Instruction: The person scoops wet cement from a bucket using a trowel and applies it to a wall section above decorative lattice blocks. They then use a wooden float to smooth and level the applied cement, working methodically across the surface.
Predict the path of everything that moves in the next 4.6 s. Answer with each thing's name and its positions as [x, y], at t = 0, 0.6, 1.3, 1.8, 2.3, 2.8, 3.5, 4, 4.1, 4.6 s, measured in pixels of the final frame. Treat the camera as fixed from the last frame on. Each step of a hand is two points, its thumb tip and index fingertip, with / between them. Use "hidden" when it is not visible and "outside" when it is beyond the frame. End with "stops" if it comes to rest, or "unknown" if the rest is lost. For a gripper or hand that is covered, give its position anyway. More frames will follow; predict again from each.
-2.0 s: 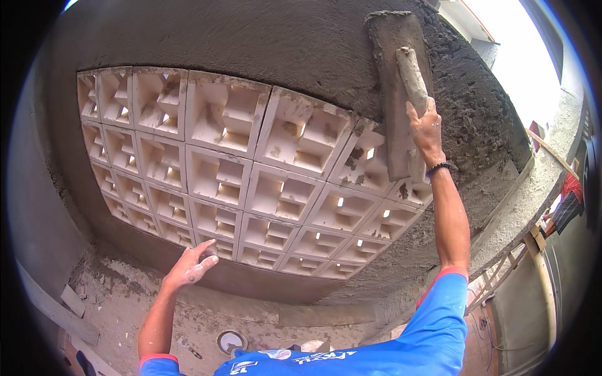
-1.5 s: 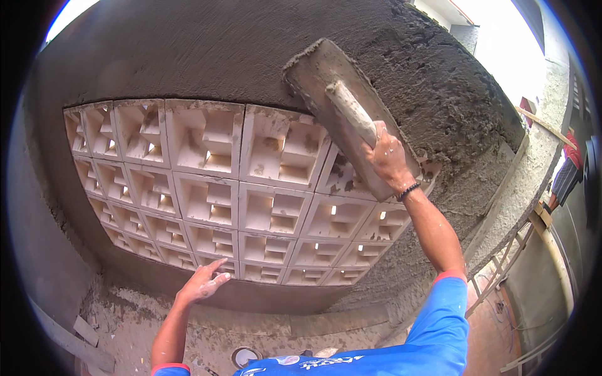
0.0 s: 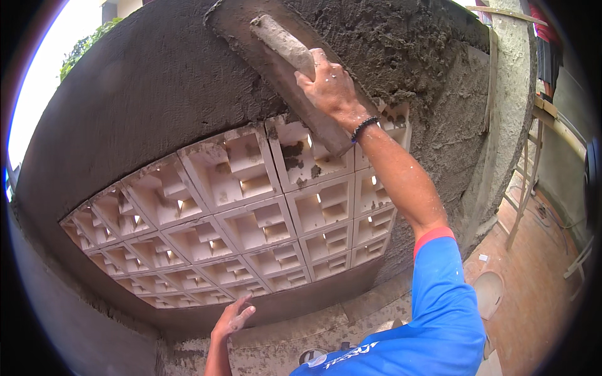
wooden plastering float: [287, 66] [395, 44] [455, 200] [421, 265] [404, 257] [364, 158] [357, 134] [353, 139] [355, 150] [360, 128]
left hand: [255, 309]/[248, 296] [264, 300]/[258, 289] [302, 320]/[295, 309] [303, 350]/[296, 345] [304, 356]/[298, 350] [291, 356]/[285, 353] [288, 348]/[281, 346] [292, 346]/[287, 343] [293, 348]/[288, 345] [289, 351]/[285, 349]
right hand: [297, 75]/[311, 57] [394, 35]/[408, 32] [456, 203]/[461, 201] [420, 278]/[426, 273] [409, 261]/[412, 257] [382, 150]/[379, 153] [380, 117]/[376, 121] [381, 121]/[376, 125] [380, 133]/[376, 138] [392, 110]/[388, 115]

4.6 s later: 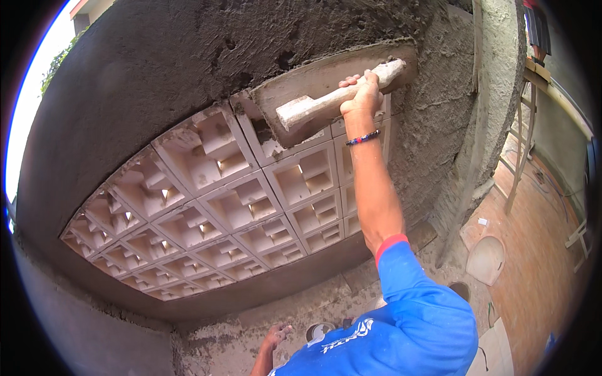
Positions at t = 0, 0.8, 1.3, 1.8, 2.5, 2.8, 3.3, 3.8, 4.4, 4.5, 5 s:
wooden plastering float: [334, 92] [423, 73] [355, 81] [401, 67] [417, 131] [414, 123] [334, 54] [343, 33] [353, 86] [350, 84] [338, 87]
left hand: [292, 327]/[288, 326] [286, 326]/[282, 327] [296, 314]/[289, 309] [285, 288]/[278, 279] [279, 63]/[285, 60] [281, 63]/[284, 60] [287, 262]/[285, 260] [287, 334]/[285, 334] [283, 334]/[286, 337] [285, 334]/[289, 336] [287, 342]/[288, 343]
right hand: [367, 70]/[363, 76] [441, 66]/[436, 68] [375, 100]/[374, 82] [400, 78]/[403, 72] [425, 152]/[429, 141] [422, 146]/[425, 134] [364, 76]/[359, 57] [374, 44]/[365, 27] [381, 95]/[365, 76] [376, 94]/[361, 74] [363, 94]/[345, 74]

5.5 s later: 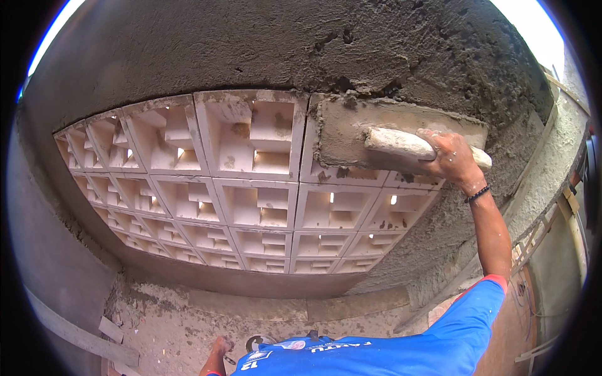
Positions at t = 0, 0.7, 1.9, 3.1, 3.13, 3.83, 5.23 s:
wooden plastering float: [403, 137] [420, 141] [444, 126] [485, 81] [488, 82] [497, 110] [344, 62]
left hand: [233, 342]/[234, 344] [233, 342]/[234, 344] [229, 345]/[229, 345] [238, 311]/[238, 313] [238, 311]/[238, 312] [234, 321]/[234, 324] [234, 348]/[234, 348]
right hand: [423, 160]/[419, 134] [436, 167]/[435, 140] [451, 151]/[460, 134] [490, 65]/[495, 68] [492, 66]/[497, 70] [505, 97]/[506, 103] [345, 43]/[370, 46]

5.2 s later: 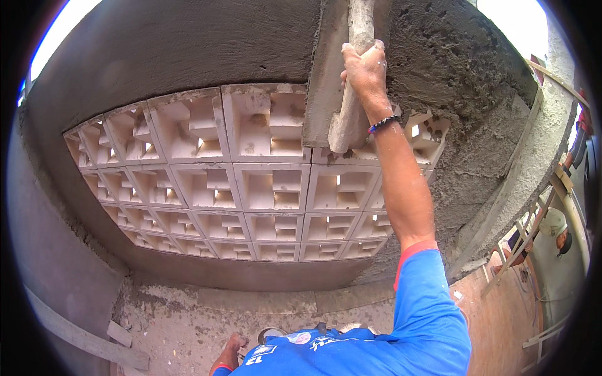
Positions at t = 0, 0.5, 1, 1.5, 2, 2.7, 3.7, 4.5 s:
wooden plastering float: [346, 61] [394, 86] [375, 110] [406, 116] [398, 113] [391, 114] [417, 116] [399, 118]
left hand: [250, 340]/[249, 340] [250, 369]/[248, 370] [255, 342]/[254, 343] [251, 356]/[249, 358] [262, 341]/[258, 339] [254, 343]/[253, 344] [263, 345]/[261, 347] [257, 342]/[258, 344]
right hand: [346, 46]/[366, 47] [383, 88]/[394, 84] [380, 128]/[392, 113] [408, 134]/[417, 123] [409, 133]/[416, 117] [393, 130]/[404, 121] [426, 134]/[434, 124] [409, 136]/[415, 125]

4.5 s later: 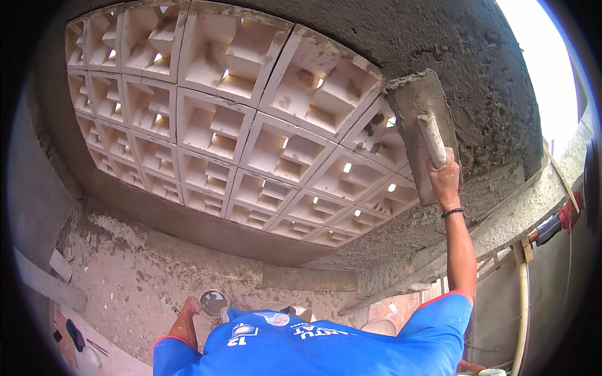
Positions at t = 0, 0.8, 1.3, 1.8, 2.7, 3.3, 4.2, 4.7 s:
wooden plastering float: [428, 136] [456, 68] [424, 104] [420, 78] [420, 54] [474, 85] [487, 167] [451, 155]
right hand: [431, 156]/[439, 150] [460, 73]/[468, 71] [438, 130]/[444, 122] [435, 102]/[442, 93] [431, 70]/[443, 62] [492, 72]/[502, 74] [499, 171]/[495, 172] [456, 180]/[459, 166]

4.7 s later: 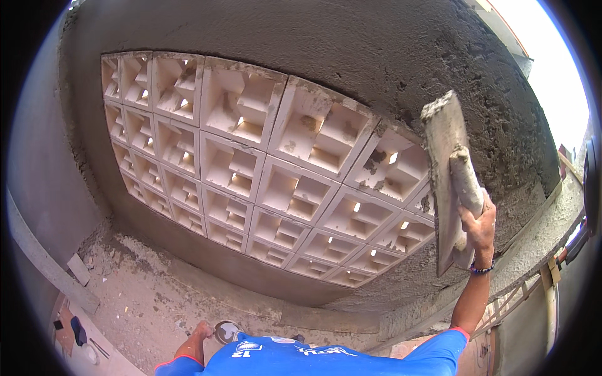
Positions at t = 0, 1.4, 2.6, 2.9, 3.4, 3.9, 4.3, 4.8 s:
wooden plastering float: [453, 183] [301, 335] [278, 319] [279, 301] [377, 165] [402, 164] [420, 164] [396, 168]
left hand: [213, 330]/[214, 333] [199, 362]/[195, 362] [190, 351]/[188, 352] [188, 358]/[189, 357] [199, 339]/[200, 339] [204, 330]/[203, 333] [197, 339]/[196, 339] [200, 337]/[199, 336]
right hand: [459, 209]/[464, 194] [301, 343]/[309, 330] [273, 320]/[281, 313] [282, 313]/[287, 300] [376, 196]/[393, 183] [403, 190]/[421, 174] [420, 179]/[424, 180] [393, 186]/[405, 182]

